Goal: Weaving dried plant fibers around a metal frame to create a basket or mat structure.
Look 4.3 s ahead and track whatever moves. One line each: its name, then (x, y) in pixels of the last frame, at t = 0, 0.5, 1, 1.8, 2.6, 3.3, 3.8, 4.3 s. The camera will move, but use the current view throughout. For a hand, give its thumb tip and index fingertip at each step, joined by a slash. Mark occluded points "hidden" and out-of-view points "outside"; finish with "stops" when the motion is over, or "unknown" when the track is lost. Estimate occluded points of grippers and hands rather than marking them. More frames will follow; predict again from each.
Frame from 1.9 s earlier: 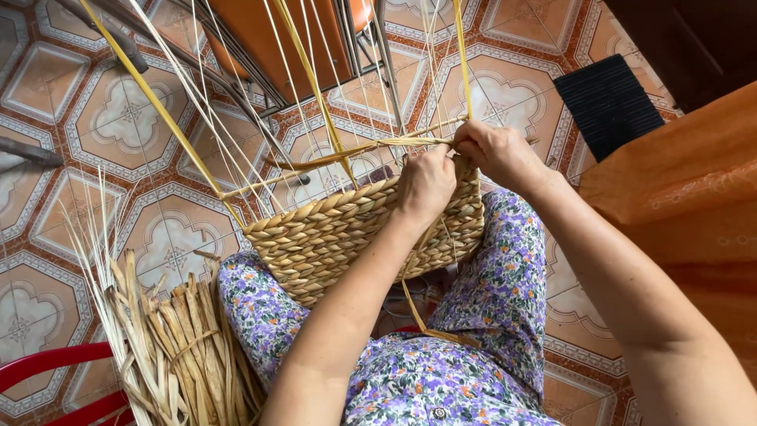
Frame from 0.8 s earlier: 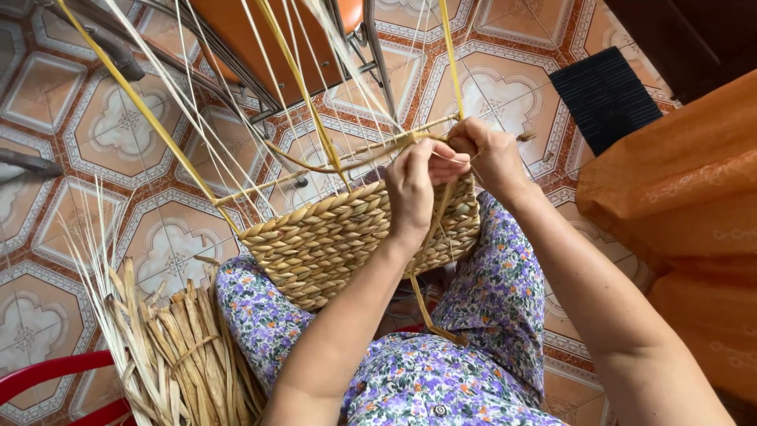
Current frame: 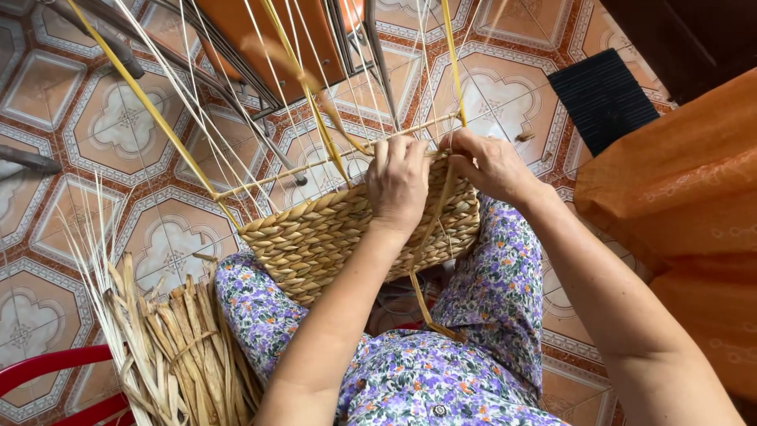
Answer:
left hand: (427, 160)/(423, 147) (435, 173)/(424, 153) (419, 181)/(423, 185) (446, 168)/(450, 166) (407, 177)/(401, 168) (407, 144)/(408, 146) (395, 148)/(408, 155) (402, 182)/(412, 188)
right hand: (454, 153)/(448, 148) (454, 140)/(459, 138) (452, 162)/(446, 146) (445, 151)/(440, 144) (435, 142)/(440, 140) (450, 146)/(450, 139) (433, 157)/(436, 154) (436, 144)/(436, 139)

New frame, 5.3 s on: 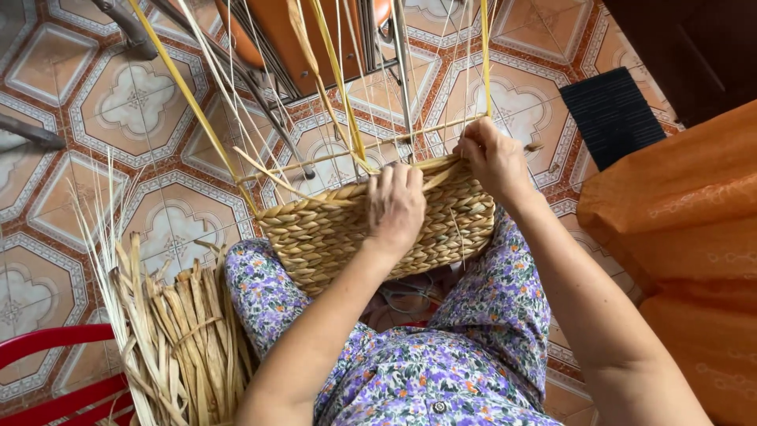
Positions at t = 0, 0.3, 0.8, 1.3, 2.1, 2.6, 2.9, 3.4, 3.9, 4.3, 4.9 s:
left hand: (416, 188)/(414, 184) (395, 253)/(406, 237) (422, 188)/(420, 177) (430, 130)/(436, 136) (405, 181)/(405, 169) (382, 175)/(373, 168) (420, 167)/(421, 157) (406, 144)/(408, 117) (477, 191)/(488, 168) (396, 148)/(377, 108) (352, 224)/(343, 235)
right hand: (463, 138)/(469, 136) (477, 134)/(471, 130) (446, 154)/(451, 147) (451, 146)/(451, 143) (447, 144)/(451, 140) (429, 167)/(430, 158) (438, 161)/(435, 152) (435, 153)/(434, 153) (438, 158)/(433, 150) (434, 159)/(422, 150) (427, 154)/(434, 148)

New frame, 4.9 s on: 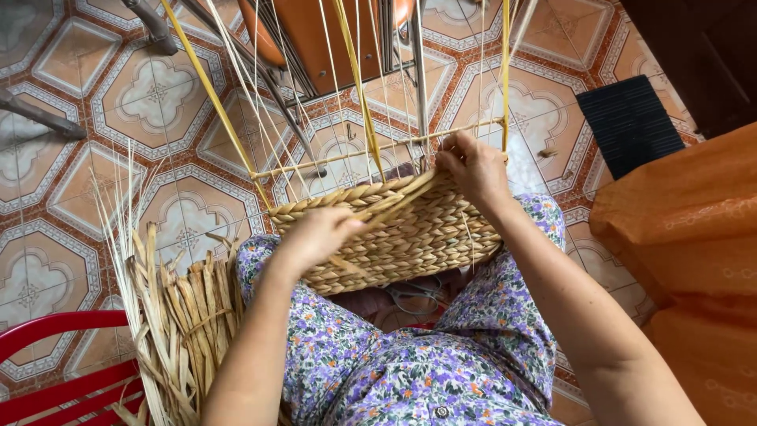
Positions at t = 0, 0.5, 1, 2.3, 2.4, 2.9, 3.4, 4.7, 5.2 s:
left hand: (363, 221)/(353, 231) (404, 190)/(407, 179) (419, 186)/(415, 178) (413, 207)/(411, 161) (387, 197)/(396, 171) (407, 172)/(411, 160) (372, 144)/(393, 126) (374, 188)/(371, 187) (404, 162)/(408, 154)
right hand: (441, 154)/(447, 148) (454, 155)/(449, 146) (437, 159)/(439, 152) (444, 147)/(447, 146) (449, 148)/(448, 146) (429, 157)/(430, 151) (421, 160)/(419, 160) (407, 183)/(399, 164) (419, 163)/(417, 156)

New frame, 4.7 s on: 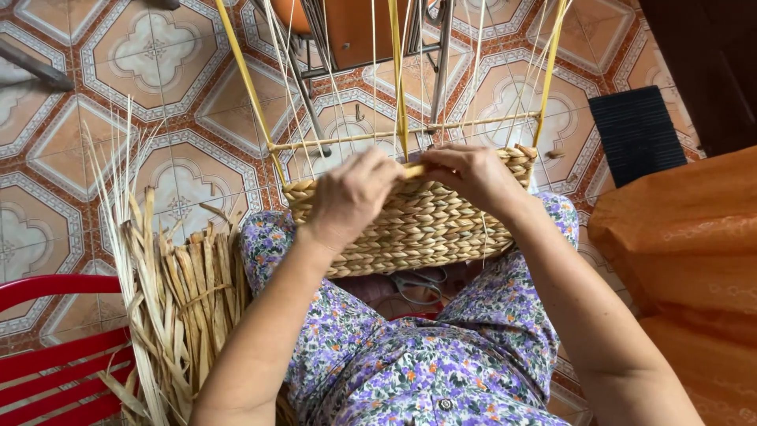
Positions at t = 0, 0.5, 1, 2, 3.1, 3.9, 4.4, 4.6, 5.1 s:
long dried fiber strand: hidden hidden hidden (215, 321) hidden (287, 239) (295, 234) (301, 236) (268, 266)
left hand: (396, 175)/(394, 174) (425, 151)/(429, 144) (409, 171)/(411, 150) (226, 263)/(219, 261) (55, 203)/(23, 170) (423, 160)/(420, 157) (427, 164)/(419, 162) (427, 195)/(417, 165) (396, 163)/(380, 160)
right hand: (430, 172)/(423, 153) (440, 154)/(440, 146) (429, 160)/(420, 155) (468, 187)/(462, 183) (473, 195)/(466, 189) (449, 174)/(451, 171) (438, 163)/(439, 159) (432, 145)/(436, 142) (412, 164)/(414, 154)

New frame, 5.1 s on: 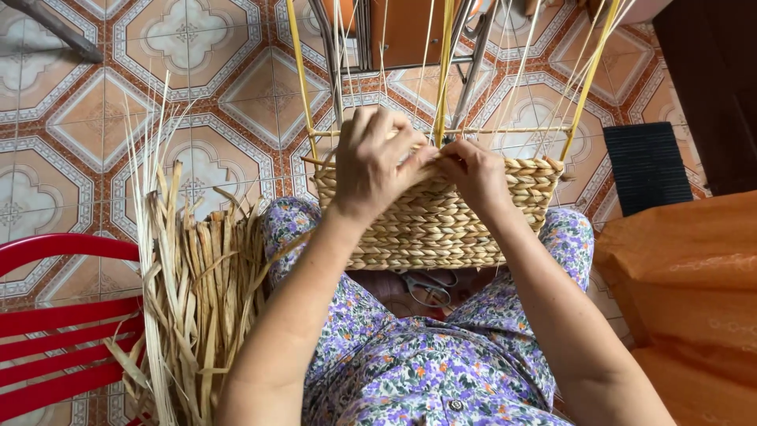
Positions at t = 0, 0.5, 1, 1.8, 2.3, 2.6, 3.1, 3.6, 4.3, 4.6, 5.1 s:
long dried fiber strand: (298, 241) hidden hidden (402, 235) (392, 250) (392, 250) (398, 178) (330, 121) (310, 162) (303, 187) (295, 202)
left hand: (434, 157)/(419, 152) (432, 151)/(430, 157) (432, 145)/(431, 150) (428, 165)/(408, 186) (369, 176)/(378, 190) (400, 209)/(388, 213) (395, 189)/(406, 172) (419, 165)/(420, 160) (373, 175)/(372, 166) (398, 192)/(387, 171) (408, 166)/(397, 166)
right hand: (442, 162)/(446, 152) (447, 161)/(447, 148) (445, 160)/(445, 153) (461, 171)/(457, 154) (522, 184)/(520, 177) (503, 171)/(500, 160) (446, 165)/(445, 142) (435, 159)/(438, 156) (423, 161)/(423, 157) (430, 152)/(434, 146) (414, 159)/(418, 152)

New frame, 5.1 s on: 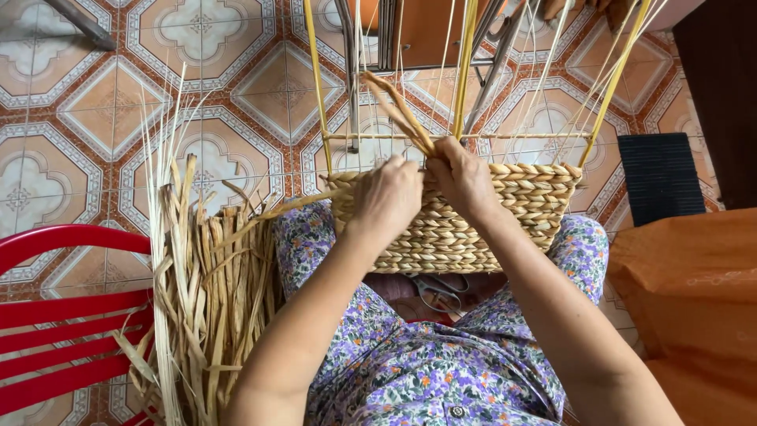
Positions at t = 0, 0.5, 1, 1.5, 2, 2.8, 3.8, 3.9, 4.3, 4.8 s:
long dried fiber strand: (312, 199) (307, 166) (303, 134) (298, 103) (314, 143) hidden (290, 222) (284, 224) (274, 235) (274, 216)
left hand: (427, 168)/(416, 167) (433, 183)/(436, 174) (396, 197)/(410, 160) (405, 168)/(396, 168) (411, 171)/(407, 168) (385, 172)/(380, 165) (371, 165)/(367, 154) (358, 167)/(355, 162) (364, 173)/(361, 158) (361, 175)/(369, 161)
right hand: (432, 161)/(437, 153) (427, 165)/(425, 160) (442, 147)/(443, 144) (414, 158)/(417, 154) (416, 162)/(411, 155) (398, 176)/(398, 154) (401, 164)/(395, 152) (396, 166)/(393, 153) (391, 163)/(391, 156) (405, 146)/(407, 144)

